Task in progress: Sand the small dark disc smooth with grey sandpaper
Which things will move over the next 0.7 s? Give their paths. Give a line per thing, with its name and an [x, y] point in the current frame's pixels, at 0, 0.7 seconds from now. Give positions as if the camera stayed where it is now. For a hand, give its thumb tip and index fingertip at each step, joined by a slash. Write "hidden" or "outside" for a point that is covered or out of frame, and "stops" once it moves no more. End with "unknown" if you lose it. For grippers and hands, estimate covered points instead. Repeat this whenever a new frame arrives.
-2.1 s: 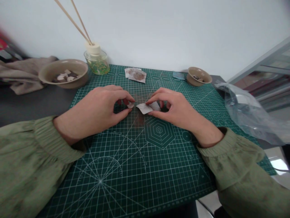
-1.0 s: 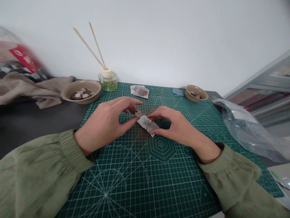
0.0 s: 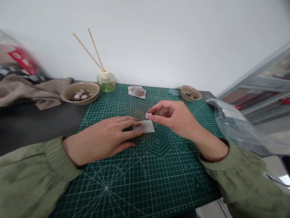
small dark disc: [148, 116] [145, 124]
left hand: [132, 142]/[146, 134] [132, 141]/[148, 128]
right hand: [140, 119]/[146, 117] [143, 126]/[142, 124]

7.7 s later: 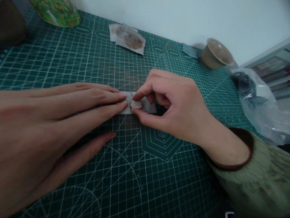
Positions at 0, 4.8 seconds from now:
small dark disc: [136, 104] [141, 98]
right hand: [140, 104]/[138, 106] [125, 126]/[139, 100]

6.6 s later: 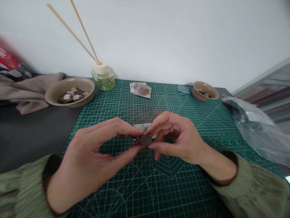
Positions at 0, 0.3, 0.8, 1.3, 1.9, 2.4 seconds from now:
small dark disc: [146, 140] [146, 139] [154, 122] [151, 129] [150, 130] [166, 105]
left hand: [140, 138]/[141, 138] [140, 138]/[141, 137] [140, 136]/[143, 122] [137, 139]/[142, 135] [139, 138]/[141, 139] [134, 126]/[134, 130]
right hand: [147, 167]/[148, 134] [146, 162]/[149, 134] [147, 134]/[154, 122] [149, 131]/[147, 129] [147, 132]/[147, 130] [159, 106]/[164, 106]

